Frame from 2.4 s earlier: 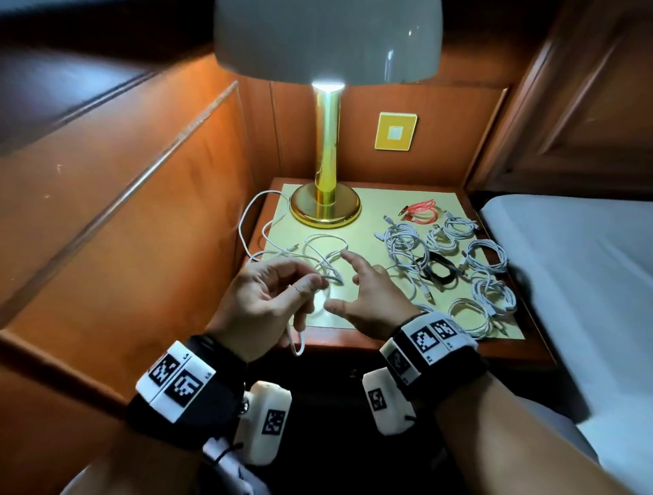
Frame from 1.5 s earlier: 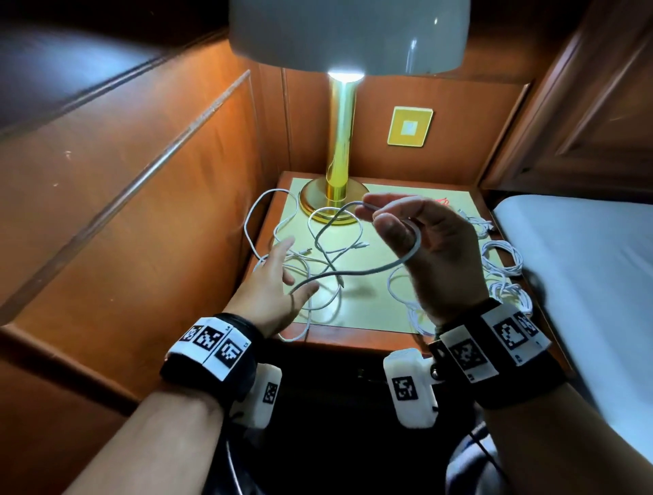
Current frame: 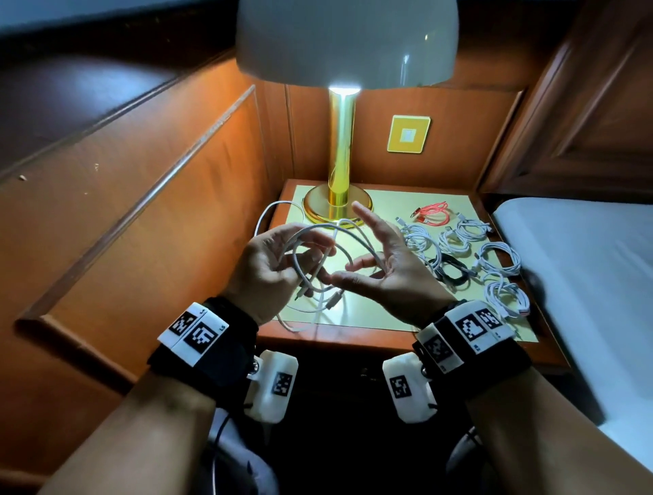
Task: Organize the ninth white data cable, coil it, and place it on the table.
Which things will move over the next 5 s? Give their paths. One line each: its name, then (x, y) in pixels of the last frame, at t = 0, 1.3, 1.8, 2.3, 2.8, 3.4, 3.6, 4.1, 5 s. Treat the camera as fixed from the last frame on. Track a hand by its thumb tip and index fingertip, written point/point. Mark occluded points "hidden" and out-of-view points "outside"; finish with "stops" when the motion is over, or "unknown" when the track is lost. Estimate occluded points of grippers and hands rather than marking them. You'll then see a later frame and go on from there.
grey-white data cable: (326, 257) (369, 284) (438, 248) (456, 295) (398, 317) (369, 302) (378, 293) (422, 292) (439, 400)
thin white data cable: (271, 212) (271, 212) (322, 263) (334, 275) (320, 264) (309, 253) (309, 249) (309, 268) (328, 290)
left hand: (313, 254)/(326, 244) (285, 209)/(317, 238) (356, 324)/(352, 337) (335, 254)/(309, 272) (289, 217)/(269, 248) (252, 203)/(269, 234) (250, 198)/(269, 220) (316, 278)/(306, 286) (337, 308)/(332, 291)
right hand: (336, 280)/(352, 202) (374, 261)/(380, 287) (438, 235)/(436, 257) (461, 284)/(467, 312) (377, 327)/(387, 332) (359, 307)/(360, 311) (370, 296)/(366, 300) (384, 296)/(406, 300) (422, 421)/(437, 419)

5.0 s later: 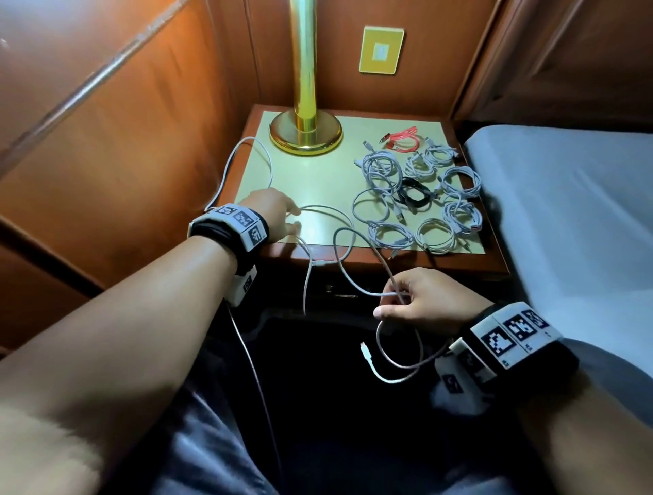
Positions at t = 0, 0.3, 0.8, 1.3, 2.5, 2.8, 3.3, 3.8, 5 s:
grey-white data cable: (386, 296) (391, 278) (382, 323) (382, 315) (392, 288) (384, 269) (409, 246) (392, 295) (383, 293)
thin white data cable: (291, 209) (312, 212) (277, 217) stops
left hand: (301, 227)/(297, 213) (315, 214)/(321, 204) (313, 241)/(308, 261) (370, 323)/(375, 293) (381, 265)/(365, 295) (349, 230)/(329, 260) (346, 276)/(352, 289) (377, 289)/(374, 293) (377, 262)/(362, 292)
right hand: (369, 313)/(383, 312) (381, 275)/(388, 284) (405, 310)/(407, 311) (395, 313)/(390, 315) (421, 291)/(413, 313) (426, 292)/(424, 307) (489, 237)/(477, 221) (407, 290)/(397, 299) (401, 291)/(396, 291)

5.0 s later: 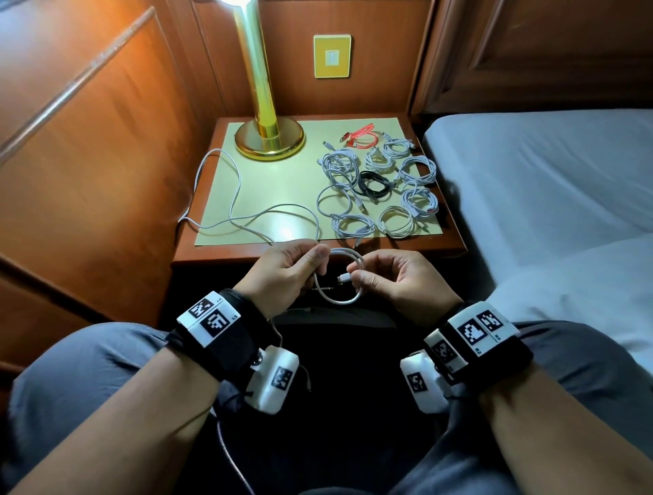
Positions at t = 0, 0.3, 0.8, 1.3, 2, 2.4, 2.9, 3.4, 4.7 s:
grey-white data cable: (339, 275) (340, 270) (342, 277) (349, 271) (351, 289) (380, 239) (358, 261) (370, 263) (368, 266)
left hand: (327, 246)/(318, 276) (328, 247)/(319, 267) (329, 253)/(318, 263) (333, 264)/(330, 273) (340, 269)/(333, 275) (287, 233)/(289, 230) (347, 291)/(346, 289) (327, 274)/(319, 272) (314, 251)/(317, 253)
right hand: (355, 271)/(352, 272) (363, 260)/(353, 267) (361, 269)/(350, 267) (366, 259)/(355, 252) (359, 281)/(355, 292) (408, 223)/(411, 241) (369, 256)/(357, 272) (379, 240)/(370, 257) (385, 234)/(397, 259)

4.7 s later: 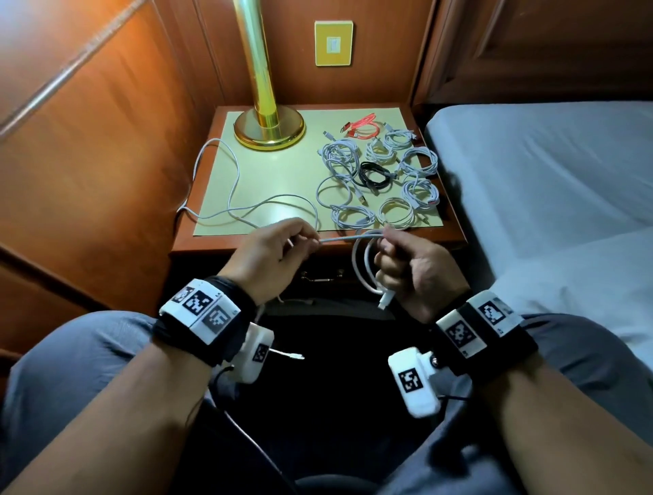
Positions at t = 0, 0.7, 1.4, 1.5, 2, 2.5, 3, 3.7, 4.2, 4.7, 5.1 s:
grey-white data cable: (367, 257) (355, 260) (360, 271) (365, 260) (372, 244) (359, 229) (307, 203) (281, 161) (250, 183) (245, 181) (254, 178)
left hand: (313, 241)/(317, 243) (346, 273)/(339, 273) (332, 249)/(338, 266) (319, 249)/(331, 258) (329, 289)/(329, 291) (343, 263)/(345, 272) (282, 193)/(282, 213) (273, 169)/(256, 172) (241, 151)/(233, 154) (241, 164)/(248, 171) (237, 157)/(251, 163)
right hand: (385, 225)/(397, 250) (354, 258)/(355, 276) (379, 232)/(396, 258) (390, 223)/(402, 249) (398, 218)/(395, 240) (381, 210)/(373, 228) (312, 175)/(312, 203) (278, 130)/(288, 156) (246, 140)/(262, 178) (247, 148)/(253, 170) (267, 153)/(261, 163)

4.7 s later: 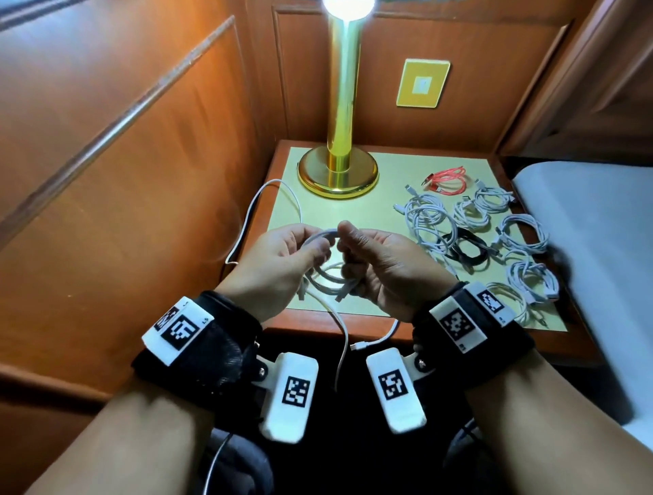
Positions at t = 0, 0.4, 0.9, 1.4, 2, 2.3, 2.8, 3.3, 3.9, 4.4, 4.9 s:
grey-white data cable: (329, 263) (340, 259) (342, 262) (358, 260) (365, 263) (363, 265) (357, 254) (349, 260) (364, 253) (358, 253) (357, 248)
left hand: (326, 239)/(331, 246) (323, 231)/(339, 238) (323, 232)/(328, 227) (347, 276)/(347, 249) (365, 278)/(368, 249) (359, 269)/(372, 241) (324, 223)/(342, 228) (330, 224)/(330, 231) (351, 241)/(352, 238) (341, 236)/(341, 231) (332, 224)/(341, 225)
right hand: (342, 225)/(342, 250) (359, 227)/(354, 243) (362, 236)/(358, 255) (364, 234)/(360, 252) (372, 233)/(367, 253) (376, 229)/(370, 246) (375, 227)/(368, 245) (365, 230)/(356, 249) (382, 221)/(371, 239) (369, 234)/(361, 245) (371, 232)/(374, 220)

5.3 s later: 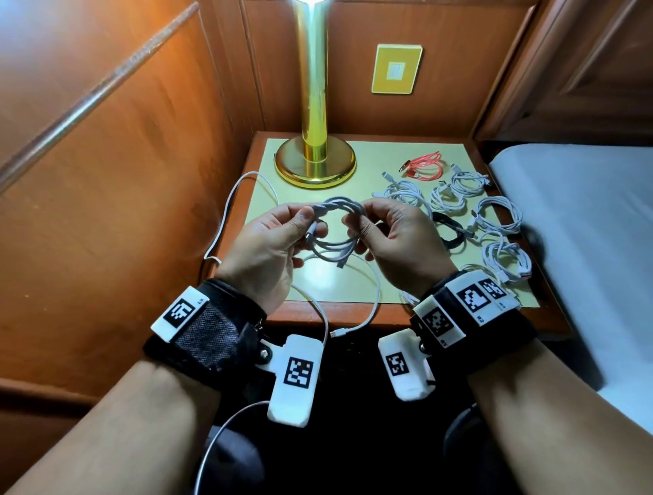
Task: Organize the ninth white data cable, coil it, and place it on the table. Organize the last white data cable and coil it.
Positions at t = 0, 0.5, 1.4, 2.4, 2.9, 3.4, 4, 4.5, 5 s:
grey-white data cable: (335, 231) (334, 237) (405, 249) (329, 217) stops
thin white data cable: (230, 214) (230, 214) (312, 260) (295, 300) (327, 329) (398, 391) (474, 414) (575, 450) (522, 444)
left hand: (309, 207)/(323, 211) (314, 219)/(322, 226) (317, 257)/(316, 252) (296, 296)/(292, 297) (341, 319)/(327, 317) (329, 342)/(304, 349) (365, 322)/(373, 309) (519, 411)/(494, 402) (474, 376)/(473, 387)
right hand: (350, 214)/(348, 223) (351, 221)/(346, 233) (424, 231)/(427, 229) (344, 216)/(349, 220) (339, 319)/(357, 332) (592, 402)/(585, 413) outside/(629, 392) (560, 387)/(529, 371) (513, 357)/(538, 411)

